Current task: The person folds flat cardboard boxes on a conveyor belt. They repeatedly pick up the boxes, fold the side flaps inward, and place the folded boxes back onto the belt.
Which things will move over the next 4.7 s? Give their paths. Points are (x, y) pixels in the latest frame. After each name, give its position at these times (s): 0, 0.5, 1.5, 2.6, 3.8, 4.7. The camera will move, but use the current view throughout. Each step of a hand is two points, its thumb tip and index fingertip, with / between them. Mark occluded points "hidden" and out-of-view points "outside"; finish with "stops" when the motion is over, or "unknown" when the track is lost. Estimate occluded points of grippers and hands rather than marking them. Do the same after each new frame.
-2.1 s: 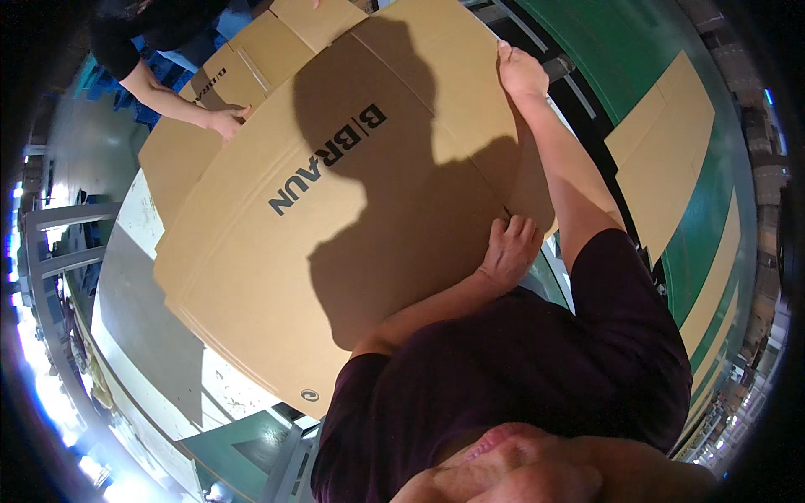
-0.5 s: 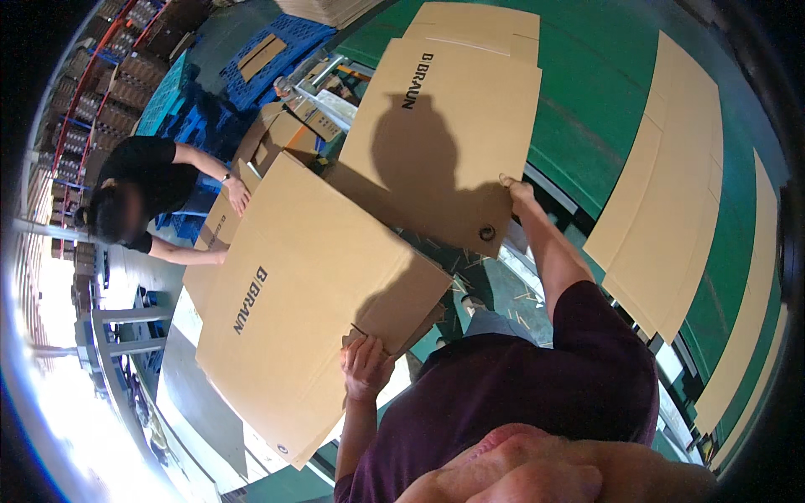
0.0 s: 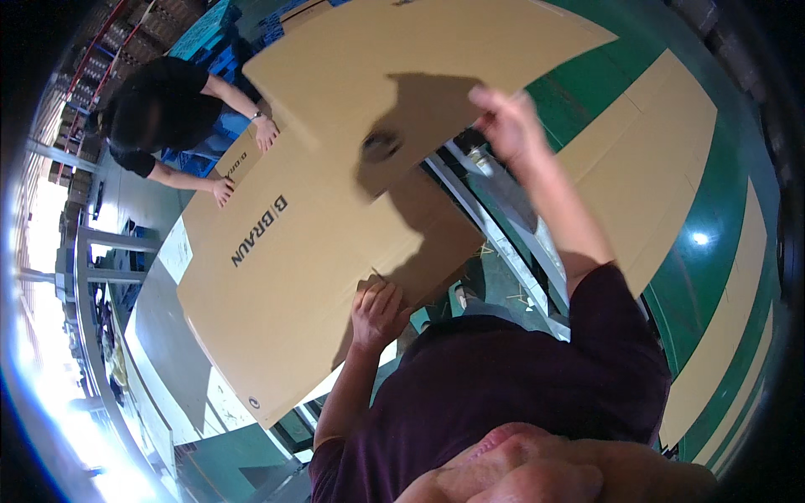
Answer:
flat B.Braun cardboard box: (421, 60) (301, 293) (303, 291) (308, 297) (324, 251) (324, 251)
flat B.Braun cardboard box: (727, 314) (727, 314) (727, 314) (727, 314) (607, 117) (561, 109)
left hand: (410, 307)/(400, 290) (417, 301)/(408, 284) (388, 317)/(385, 304) (401, 316)/(393, 306) (382, 320)/(371, 298) (387, 321)/(379, 298)
right hand: (476, 95)/(473, 92) (418, 300)/(412, 280) (511, 191)/(515, 171) (417, 295)/(403, 283) (606, 201)/(609, 182) (585, 169)/(582, 159)

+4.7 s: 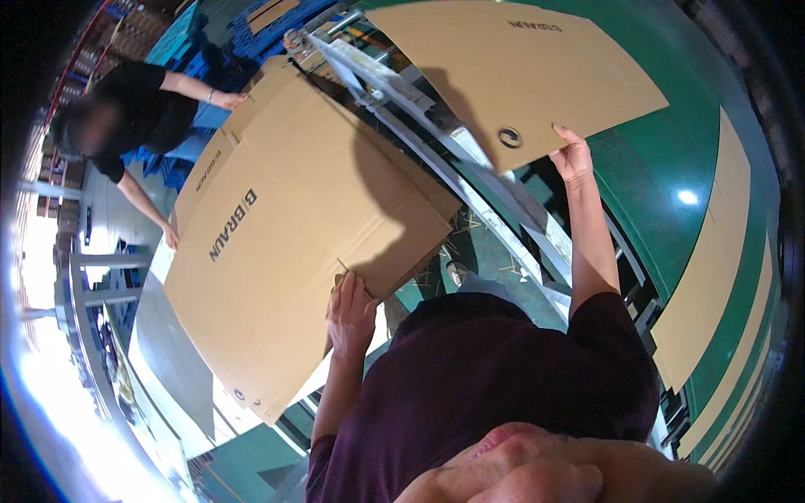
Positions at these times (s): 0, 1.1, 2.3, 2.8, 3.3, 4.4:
flat B.Braun cardboard box: (522, 69) (289, 264) (283, 272) (275, 266) (267, 252) (300, 244)
flat B.Braun cardboard box: hidden (708, 332) (708, 332) (708, 332) (708, 332) (642, 81)
left hand: (372, 303)/(360, 280) (384, 369)/(381, 356) (393, 284)/(373, 267) (403, 293)/(385, 268) (415, 290)/(406, 268) (378, 294)/(362, 275)
right hand: (556, 126)/(552, 117) (375, 330)/(381, 330) (402, 279)/(388, 273) (368, 108)/(375, 102) (367, 108)/(386, 113) (710, 168)/(712, 161)

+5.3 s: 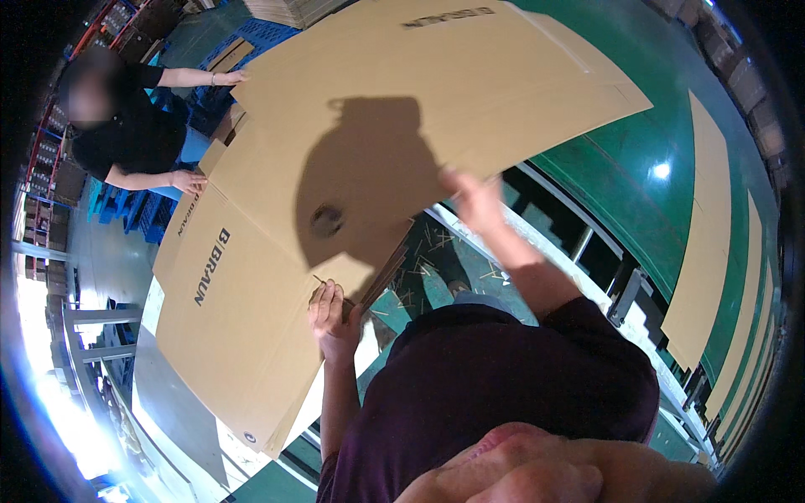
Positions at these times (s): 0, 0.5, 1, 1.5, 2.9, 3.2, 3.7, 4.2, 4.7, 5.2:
flat B.Braun cardboard box: (415, 113) (292, 250) (280, 286) (273, 284) (272, 286) (272, 272) (272, 272) (272, 272) (272, 272) hidden
flat B.Braun cardboard box: (702, 239) (702, 239) (702, 239) (702, 239) (702, 239) (519, 93) (424, 45) (411, 89) (322, 69) (281, 253)
left hand: (354, 307)/(338, 287) (363, 302)/(359, 295) (360, 360)/(350, 344) (356, 320)/(341, 307) (353, 315)/(337, 299) (349, 330)/(335, 312) (344, 328)/(330, 310) (346, 328)/(330, 308) (349, 326)/(334, 306) (356, 317)/(340, 306)
right hand: (447, 176)/(446, 158) (349, 317)/(338, 313) (349, 339)/(356, 346) (420, 163)/(420, 137) (385, 293)/(352, 290) (550, 184)/(548, 156) (479, 95)/(476, 77) (462, 139)/(478, 140) (382, 64)/(384, 66) (376, 255)/(363, 257)

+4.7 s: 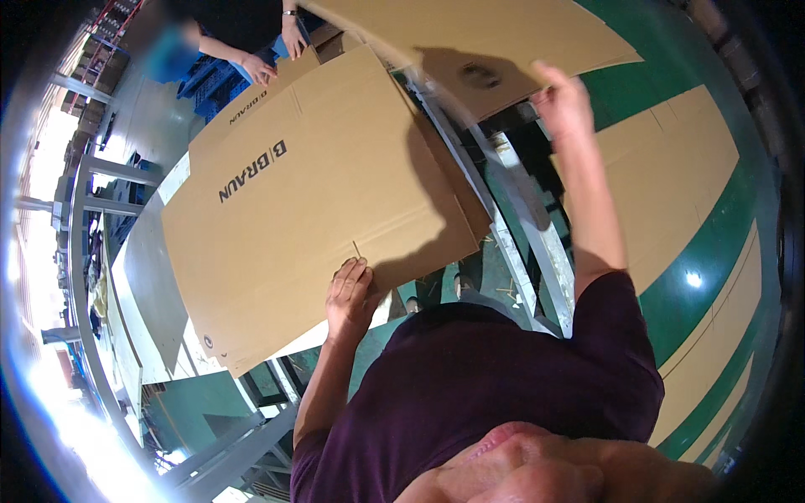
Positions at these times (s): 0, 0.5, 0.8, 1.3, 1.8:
flat B.Braun cardboard box: (484, 38) (323, 227) (296, 252) (329, 229) (303, 244)
left hand: (374, 295)/(370, 272) (385, 290)/(375, 273) (388, 297)/(377, 273) (407, 302)/(408, 285) (403, 283)/(402, 275)
right hand: (537, 64)/(536, 66) (442, 249)/(427, 242) (419, 246)/(404, 257) (448, 286)/(443, 287) (458, 256)/(435, 251)

